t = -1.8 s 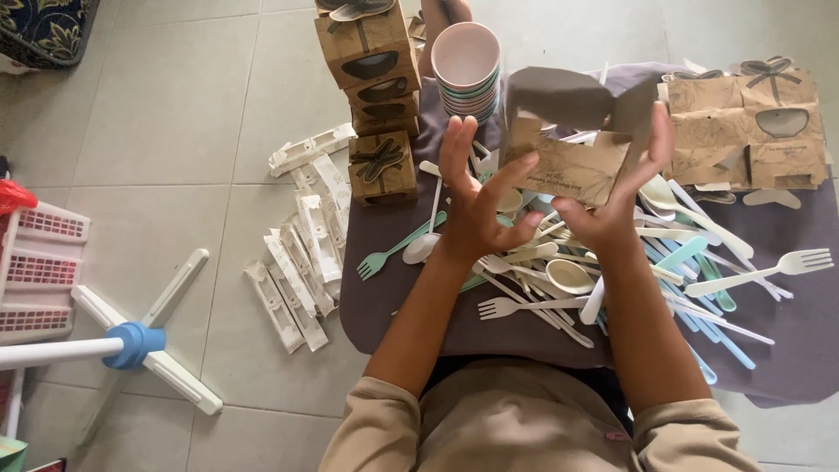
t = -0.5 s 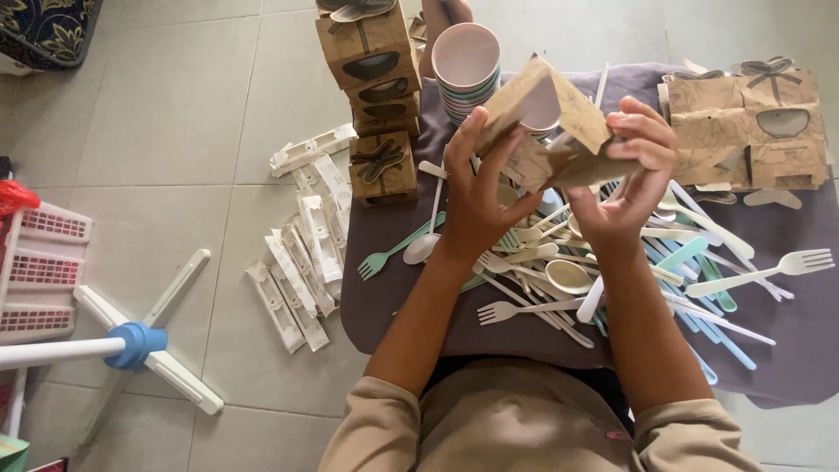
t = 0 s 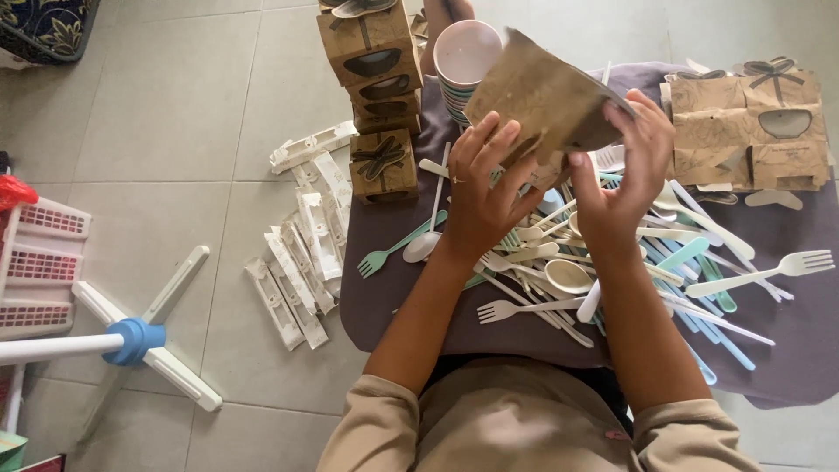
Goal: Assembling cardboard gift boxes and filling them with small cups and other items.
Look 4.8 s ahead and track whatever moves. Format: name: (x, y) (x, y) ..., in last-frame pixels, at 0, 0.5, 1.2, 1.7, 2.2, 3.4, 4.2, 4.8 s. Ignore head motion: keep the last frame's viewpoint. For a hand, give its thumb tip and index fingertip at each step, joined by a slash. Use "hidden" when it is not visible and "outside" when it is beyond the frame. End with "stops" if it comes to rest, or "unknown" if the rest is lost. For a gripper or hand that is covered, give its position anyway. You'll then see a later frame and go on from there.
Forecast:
brown cardboard gift box: (545, 105) (557, 108) (571, 130) (537, 131) (534, 134) (500, 129) (536, 133) (530, 128)
left hand: (548, 175)/(539, 153) (552, 181)/(547, 159) (540, 194)/(524, 147) (502, 203)/(474, 119) (553, 184)/(493, 121) (528, 171)/(449, 116) (552, 197)/(503, 132) (544, 183)/(539, 155)
right hand: (570, 149)/(606, 113) (595, 149)/(602, 101) (607, 154)/(650, 143) (595, 156)/(615, 143) (592, 149)/(603, 127) (567, 163)/(575, 119) (593, 172)/(599, 153) (545, 175)/(559, 150)

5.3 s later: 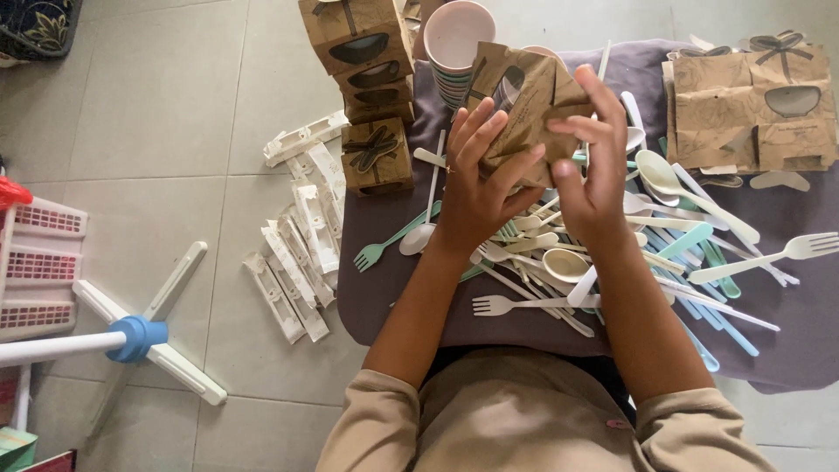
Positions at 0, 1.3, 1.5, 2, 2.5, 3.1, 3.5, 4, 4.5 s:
brown cardboard gift box: (527, 111) (570, 99) (600, 98) (534, 126) (538, 138) (432, 89) (419, 88) (455, 87) (486, 99)
small pink cup: (459, 34) (459, 34) (459, 34) (459, 34) (459, 34) (459, 34) (462, 25) outside (457, 108)
left hand: (546, 173)/(540, 150) (513, 158)/(506, 147) (486, 152)/(497, 95) (507, 177)/(475, 103) (474, 141)/(477, 99) (374, 134)/(421, 86) (366, 133)/(416, 84) (389, 125)/(439, 78) (427, 120)/(482, 88)
right hand: (556, 155)/(554, 126) (574, 165)/(614, 115) (600, 165)/(666, 106) (563, 163)/(586, 109) (598, 113)/(620, 95) (518, 84)/(517, 51) (487, 72)/(477, 59) outside (529, 125)/(510, 113)

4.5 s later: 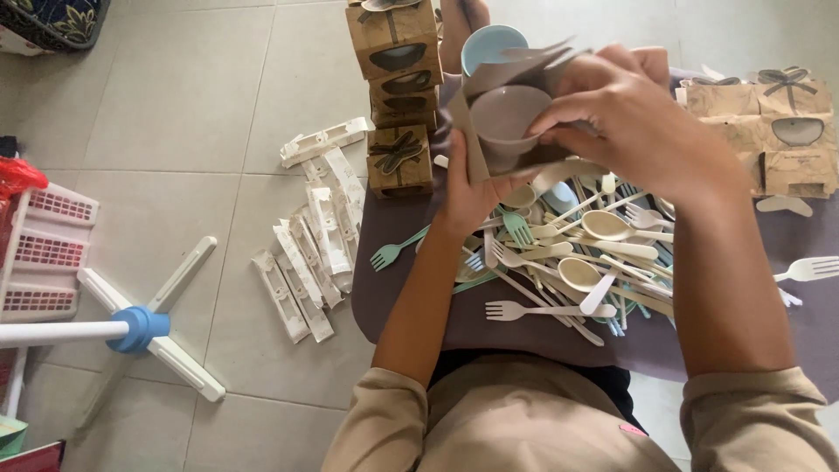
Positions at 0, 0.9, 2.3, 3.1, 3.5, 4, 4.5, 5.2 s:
brown cardboard gift box: (511, 118) (508, 110) (536, 130) (549, 119) (546, 118) (554, 132) (554, 136) (554, 140)
small pink cup: (510, 118) (491, 119) hidden hidden hidden hidden hidden hidden
left hand: (453, 133)/(508, 108) (451, 130)/(502, 110) (501, 151)/(489, 104) (491, 148)/(486, 97) (520, 157)/(502, 97) (537, 163)/(516, 104) (529, 160)/(511, 140) (539, 166)/(533, 146)
right hand: (556, 145)/(538, 132) (540, 174)/(527, 123) (554, 153)/(567, 158) (528, 178)/(640, 93) (580, 152)/(672, 88) (562, 151)/(575, 127) (580, 144)/(581, 144) (570, 147)/(581, 143)

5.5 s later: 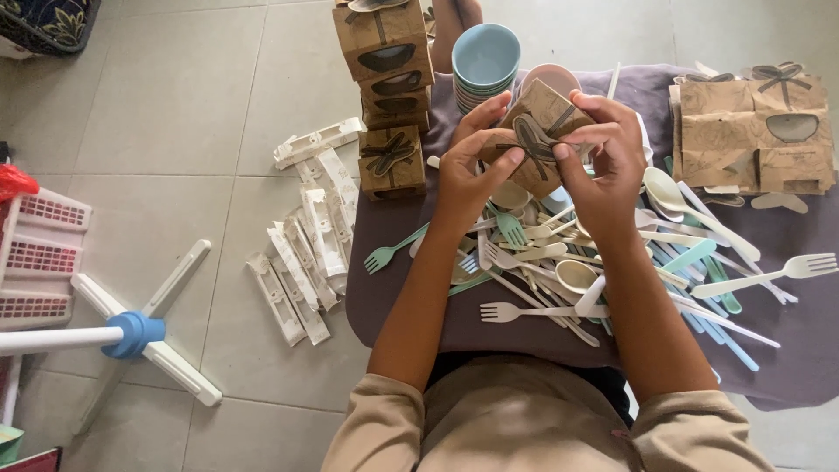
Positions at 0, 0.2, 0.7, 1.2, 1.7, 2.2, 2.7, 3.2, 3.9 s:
brown cardboard gift box: (540, 135) (539, 135) (540, 134) (525, 134) (522, 138) (526, 135) (529, 134) (537, 131) (532, 136)
left hand: (525, 155)/(522, 137) (520, 157)/(519, 142) (532, 161)/(525, 150) (484, 128)/(486, 123) (476, 128)/(478, 127) (488, 137)/(484, 113) (499, 134)/(489, 130) (513, 146)/(509, 137) (515, 146)/(495, 151)
right hand: (555, 143)/(566, 138) (561, 140)/(567, 140) (559, 139)/(568, 138) (552, 141)/(558, 143) (550, 143)/(556, 145) (547, 142)/(547, 140) (527, 158)/(530, 154) (528, 166)/(537, 159) (546, 157)/(563, 132)

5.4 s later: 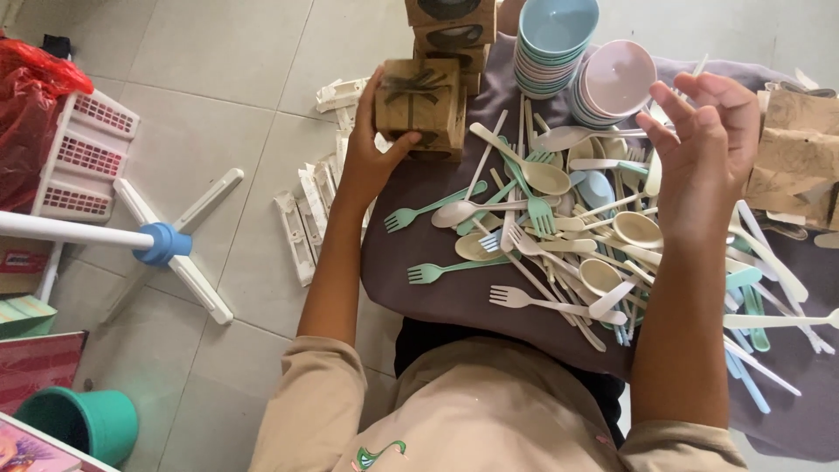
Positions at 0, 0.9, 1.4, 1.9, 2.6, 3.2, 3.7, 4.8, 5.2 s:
brown cardboard gift box: (419, 102) (479, 99) stops
flat brown cardboard box blank: (800, 155) (800, 155) outside outside (717, 136) outside outside outside outside
pile of pastel plastic cutlery: (583, 229) (583, 229) (583, 229) (583, 229) (583, 229) (607, 240) (626, 238) (665, 226) (671, 236)
left hand: (420, 137)/(381, 73) (494, 248)/(480, 211) (511, 235)/(505, 198) (524, 224)/(522, 186) (571, 208)/(583, 126) (556, 279)/(588, 243) (563, 250)/(619, 227) (637, 231)/(662, 229) (666, 258)/(697, 208)

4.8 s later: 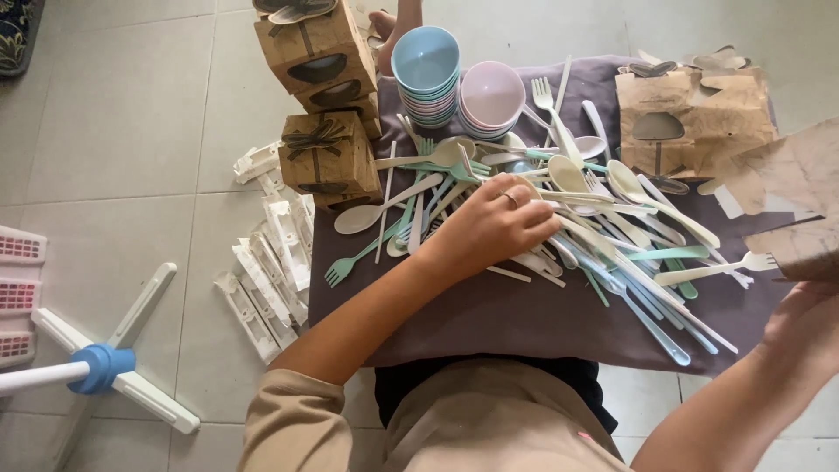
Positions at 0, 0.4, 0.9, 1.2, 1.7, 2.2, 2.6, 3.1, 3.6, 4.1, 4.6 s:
flat brown cardboard box blank: (787, 197) (738, 167) (398, 183) (331, 219) (291, 248) (363, 244) (323, 253) (323, 253) (331, 252) (305, 193) (492, 119)
white plastic fork: (718, 269) (718, 269) (719, 273) (735, 287) (767, 264) hidden hidden hidden hidden hidden hidden
pile of pastel plastic cutlery: (564, 210) (563, 218) (543, 218) stops
left hand: (532, 221)/(548, 214) (555, 240)/(564, 190) (356, 230)/(351, 216) (286, 272)/(283, 246) (250, 293)/(252, 273) (315, 292)/(322, 276) (284, 301)/(296, 280) (287, 301)/(294, 277) (295, 304)/(294, 280) (263, 266)/(246, 233) (442, 118)/(429, 69)
right hand: outside/(836, 249) (813, 236)/(794, 243) (730, 263)/(768, 236) (750, 282)/(769, 246) (812, 283)/(784, 261) (660, 218)/(654, 187) (677, 241)/(681, 210) (660, 203)/(662, 166) (590, 84)/(597, 82) (720, 138)/(716, 117) (632, 92)/(651, 9)

